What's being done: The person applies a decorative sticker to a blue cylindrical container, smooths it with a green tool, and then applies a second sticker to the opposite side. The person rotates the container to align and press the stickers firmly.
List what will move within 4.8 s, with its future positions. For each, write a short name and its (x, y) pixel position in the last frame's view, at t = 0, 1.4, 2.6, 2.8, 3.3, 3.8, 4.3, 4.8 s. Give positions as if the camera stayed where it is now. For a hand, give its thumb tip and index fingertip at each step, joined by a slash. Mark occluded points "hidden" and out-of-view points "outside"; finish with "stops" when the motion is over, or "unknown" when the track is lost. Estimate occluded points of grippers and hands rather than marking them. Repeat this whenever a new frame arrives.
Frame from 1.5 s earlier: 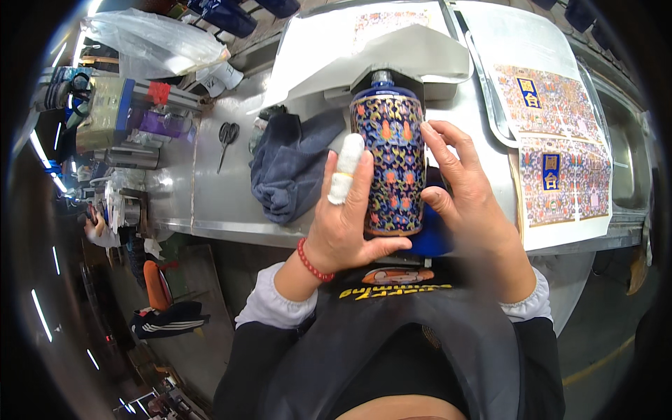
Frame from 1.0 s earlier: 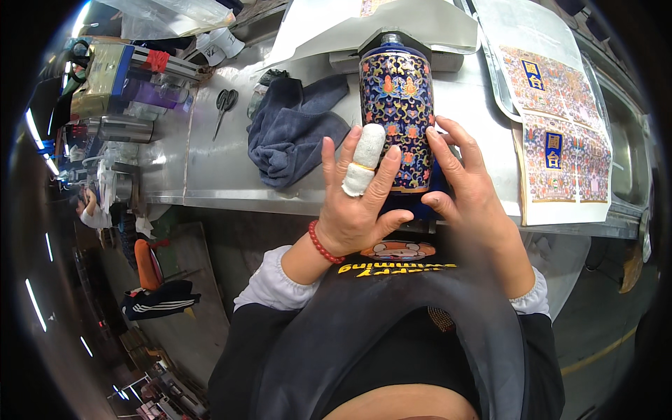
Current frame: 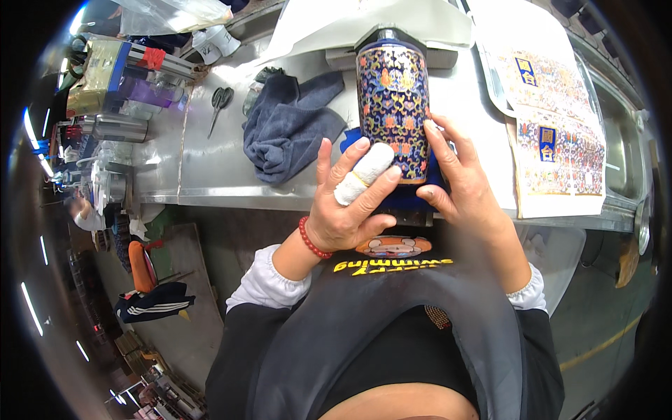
left hand: (396, 218)/(393, 165) (396, 192)/(390, 131) (393, 115)/(379, 64) (392, 109)/(380, 61) (406, 101)/(390, 54) (392, 100)/(378, 55) (395, 104)/(383, 57) (396, 106)/(383, 57)
right hand: (413, 193)/(424, 124) (412, 182)/(405, 131) (406, 114)/(402, 58) (409, 111)/(405, 53) (414, 114)/(414, 59) (406, 116)/(403, 58) stops

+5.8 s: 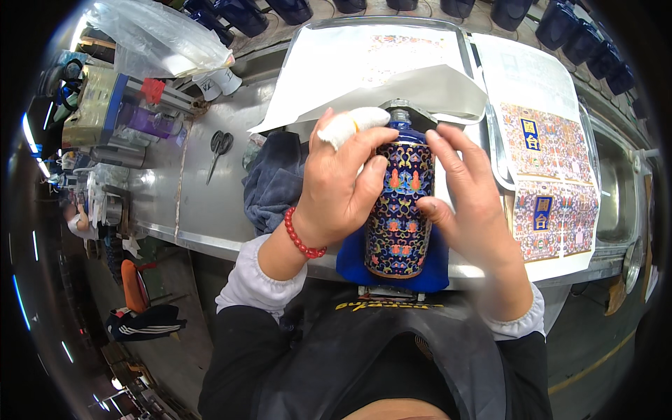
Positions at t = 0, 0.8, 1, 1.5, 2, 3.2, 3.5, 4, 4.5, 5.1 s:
flat green squeegee: hidden (461, 169) (461, 169) (460, 163) (454, 158) (454, 164) (456, 165) (453, 165) (466, 174) (446, 156)
left hand: (383, 166)/(390, 137) (384, 151)/(387, 139) (391, 149)/(382, 134) (388, 144)/(385, 129) (392, 145)/(389, 130) (384, 163)/(393, 138) (384, 165)/(392, 139) (389, 173)/(396, 144) (410, 208)/(406, 139) (401, 190)/(393, 147)
right hand: (424, 195)/(433, 136) (454, 149)/(443, 128) (452, 150)/(441, 130) (453, 143)/(445, 123) (447, 136)/(436, 116) (448, 142)/(440, 121) (451, 143)/(443, 120) (449, 143)/(442, 120) (463, 152)/(460, 127) (445, 193)/(418, 143)

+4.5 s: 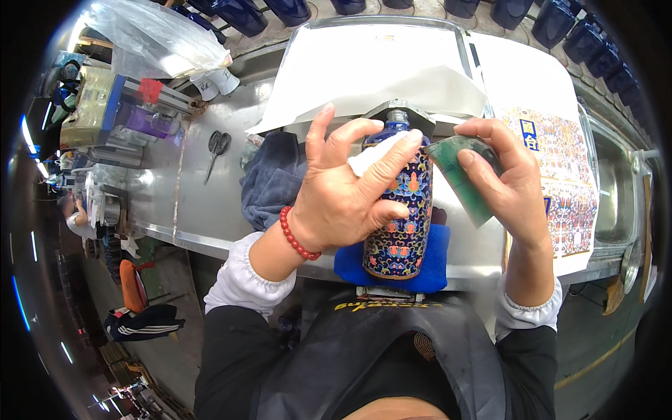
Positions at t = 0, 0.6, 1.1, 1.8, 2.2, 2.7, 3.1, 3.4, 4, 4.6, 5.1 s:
flat green squeegee: (465, 175) (445, 157) (445, 157) (445, 157) (445, 157) (445, 157) (445, 157) (445, 157) (445, 157) (436, 247) (454, 200)
left hand: (409, 209)/(404, 140) (400, 192)/(391, 148) (401, 194)/(392, 147) (402, 205)/(392, 145) (404, 208)/(393, 146) (419, 224)/(412, 140) (391, 202)/(382, 148) (404, 202)/(390, 146) (418, 233)/(411, 153) (391, 272)/(353, 204) (417, 287)/(403, 192)
right hand: (462, 154)/(459, 128) (444, 194)/(417, 144) (446, 185)/(415, 141) (440, 193)/(424, 138) (443, 191)/(418, 141) (474, 169)/(453, 127) (459, 186)/(436, 141) (449, 195)/(421, 149) (468, 170)/(465, 132) (426, 230)/(413, 222) (453, 203)/(455, 188)

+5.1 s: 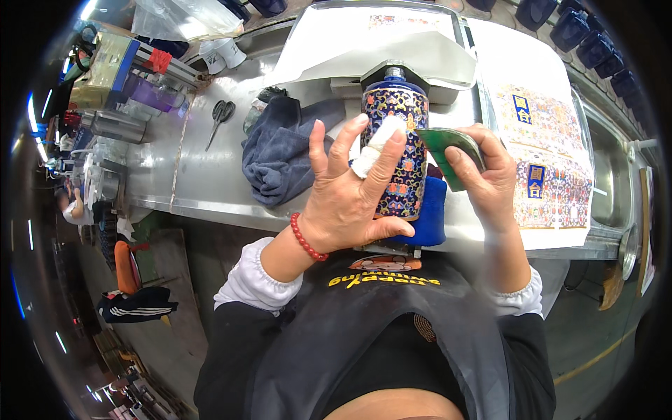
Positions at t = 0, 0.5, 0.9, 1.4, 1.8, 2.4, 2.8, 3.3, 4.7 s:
flat green squeegee: (449, 152) (448, 153) (445, 151) (412, 227) (455, 191) (417, 229) (407, 245) (416, 224) (451, 214)
left hand: (415, 234)/(400, 137) (405, 226)/(383, 148) (404, 231)/(393, 158) (386, 241)/(361, 169) (386, 243)/(388, 206) (388, 217)/(363, 154) (393, 219)/(376, 153) (379, 207)/(368, 143) (394, 236)/(408, 224)
right hand: (448, 152)/(449, 139) (445, 155)/(448, 139) (445, 153)/(446, 138) (423, 229)/(410, 217) (450, 202)/(451, 185) (426, 233)/(412, 219) (427, 247)/(417, 237) (426, 243)/(422, 232) (448, 216)/(454, 200)

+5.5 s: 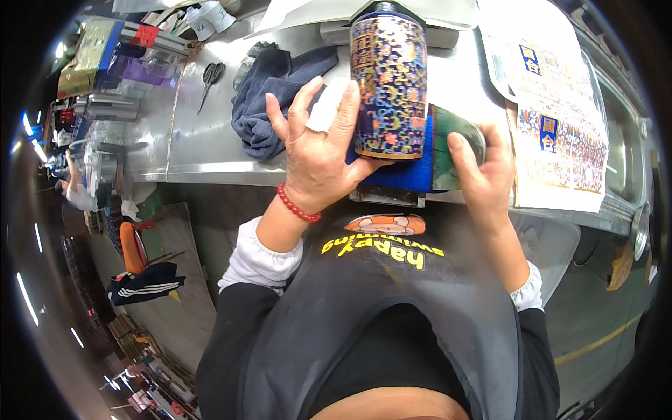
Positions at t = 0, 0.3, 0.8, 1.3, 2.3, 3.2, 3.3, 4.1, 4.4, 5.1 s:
flat green squeegee: (454, 148) (407, 187) (400, 193) (434, 155) (411, 162) hidden hidden hidden (429, 157) (429, 157)
left hand: (391, 159)/(357, 84) (378, 158)/(363, 76) (376, 144)/(354, 76) (381, 160)/(351, 84) (388, 152)/(355, 76) (376, 150)/(357, 83) (373, 146)/(357, 84) (390, 152)/(358, 80) (388, 154)/(355, 78) (382, 153)/(349, 78)
right hand: (442, 135)/(448, 128) (421, 198)/(413, 183) (418, 200)/(414, 184) (434, 159)/(437, 141) (415, 145)/(420, 126) (445, 175)/(395, 145) (446, 176)/(396, 146) (449, 165)/(415, 135) (451, 181)/(413, 156) (444, 182)/(413, 159)

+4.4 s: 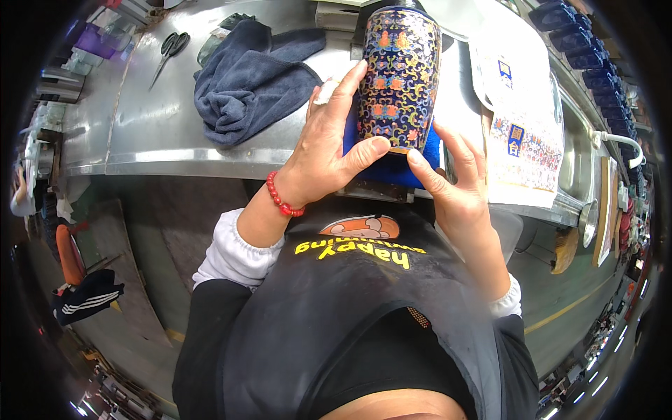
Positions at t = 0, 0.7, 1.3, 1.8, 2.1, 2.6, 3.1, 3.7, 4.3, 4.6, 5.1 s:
flat green squeegee: (447, 164) (447, 164) (447, 164) (447, 164) (447, 164) (447, 164) (450, 44) (451, 52) (451, 52) (451, 52) hidden
left hand: (389, 149)/(359, 66) (385, 147)/(353, 64) (375, 149)/(353, 72) (369, 140)/(352, 75) (373, 138)/(352, 72) (386, 142)/(354, 76) (393, 160)/(361, 81) (400, 123)/(372, 39) (413, 118)/(379, 30) (406, 80)/(379, 20) (399, 23)/(387, 19)
right hand: (436, 178)/(411, 153) (429, 179)/(410, 155) (432, 167)/(406, 143) (416, 171)/(387, 147) (425, 171)/(398, 149) (431, 170)/(410, 146) (446, 57)/(440, 29) (449, 90)/(415, 37) (446, 80)/(417, 26) (448, 76)/(418, 21) (455, 79)/(427, 26)

